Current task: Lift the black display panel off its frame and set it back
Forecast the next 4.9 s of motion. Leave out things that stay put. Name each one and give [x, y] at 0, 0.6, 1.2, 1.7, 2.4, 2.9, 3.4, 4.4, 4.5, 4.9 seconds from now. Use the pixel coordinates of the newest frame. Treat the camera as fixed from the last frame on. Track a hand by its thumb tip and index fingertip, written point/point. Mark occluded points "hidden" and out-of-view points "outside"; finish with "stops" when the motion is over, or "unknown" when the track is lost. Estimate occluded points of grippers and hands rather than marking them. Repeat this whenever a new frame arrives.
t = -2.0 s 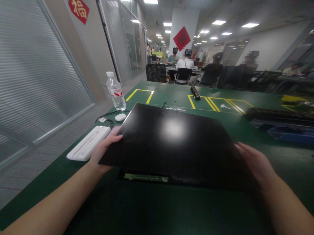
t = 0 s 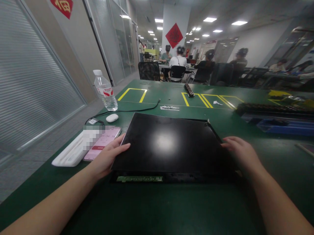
left hand: [135, 144]/[136, 132] [132, 141]/[133, 131] [136, 149]/[135, 131] [137, 150]/[135, 133] [133, 143]/[134, 133] [132, 148]/[134, 138] [133, 150]/[133, 141] stops

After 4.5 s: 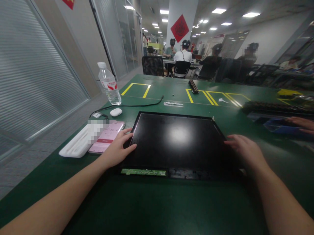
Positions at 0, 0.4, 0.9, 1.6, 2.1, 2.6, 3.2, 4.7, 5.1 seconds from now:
left hand: [137, 144]/[138, 135] [137, 145]/[138, 135] [137, 158]/[145, 144] [134, 165]/[146, 152] [134, 164]/[146, 153] [136, 163]/[144, 151] [130, 146]/[140, 139] [128, 146]/[139, 139] [129, 143]/[138, 138]
right hand: [232, 136]/[226, 138] [233, 136]/[227, 139] [233, 136]/[227, 139] [232, 137]/[227, 139] [232, 137]/[227, 140] [232, 137]/[227, 139] [231, 136]/[227, 140] [228, 140]/[227, 140] [228, 141]/[229, 142]

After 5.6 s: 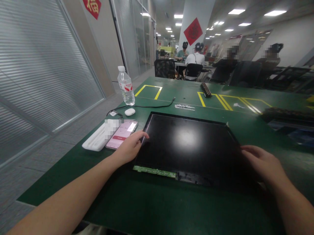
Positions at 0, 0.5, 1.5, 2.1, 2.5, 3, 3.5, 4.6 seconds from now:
black display panel: [190, 143] [189, 142] [189, 143] [190, 141] [190, 142] [189, 141] [189, 140] [201, 140]
left hand: [139, 142]/[148, 139] [146, 140]/[145, 129] [151, 143]/[150, 128] [152, 144]/[151, 125] [153, 143]/[152, 125] [153, 143]/[152, 125] [153, 143]/[153, 125] [147, 138]/[146, 121]
right hand: [243, 150]/[241, 150] [243, 150]/[241, 150] [242, 150]/[240, 150] [242, 150]/[239, 150] [241, 150]/[239, 150] [241, 150]/[239, 149] [241, 150]/[238, 148] [264, 145]/[260, 141]

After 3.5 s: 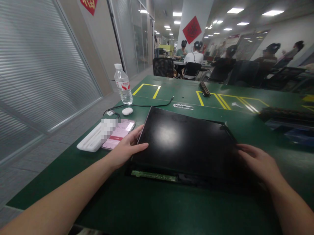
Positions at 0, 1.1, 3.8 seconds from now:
black display panel: [187, 140] [199, 140] [271, 147]
left hand: [151, 144]/[151, 124] [144, 138]/[144, 120] [149, 184]/[163, 155]
right hand: [239, 150]/[236, 147] [262, 144]/[258, 141] [277, 159]/[284, 157]

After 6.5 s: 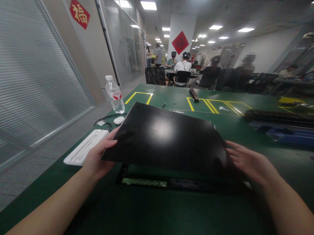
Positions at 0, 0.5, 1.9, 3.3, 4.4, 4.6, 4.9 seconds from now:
black display panel: [171, 139] [172, 143] [178, 149] stops
left hand: [120, 140]/[128, 127] [127, 150]/[129, 132] [137, 154]/[138, 139] [143, 149]/[139, 138] [143, 150]/[139, 137] stops
right hand: [234, 149]/[225, 142] [234, 148]/[231, 142] [230, 151]/[231, 148] [230, 151]/[230, 152] stops

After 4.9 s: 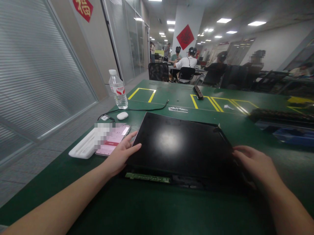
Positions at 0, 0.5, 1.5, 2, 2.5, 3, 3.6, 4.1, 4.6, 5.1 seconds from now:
left hand: [145, 145]/[141, 131] [142, 141]/[141, 130] [139, 147]/[141, 136] [139, 148]/[141, 138] [141, 148]/[141, 139] [140, 163]/[147, 145] [136, 169]/[148, 154] [136, 169]/[150, 159] [136, 168]/[150, 159] [140, 155]/[143, 144]

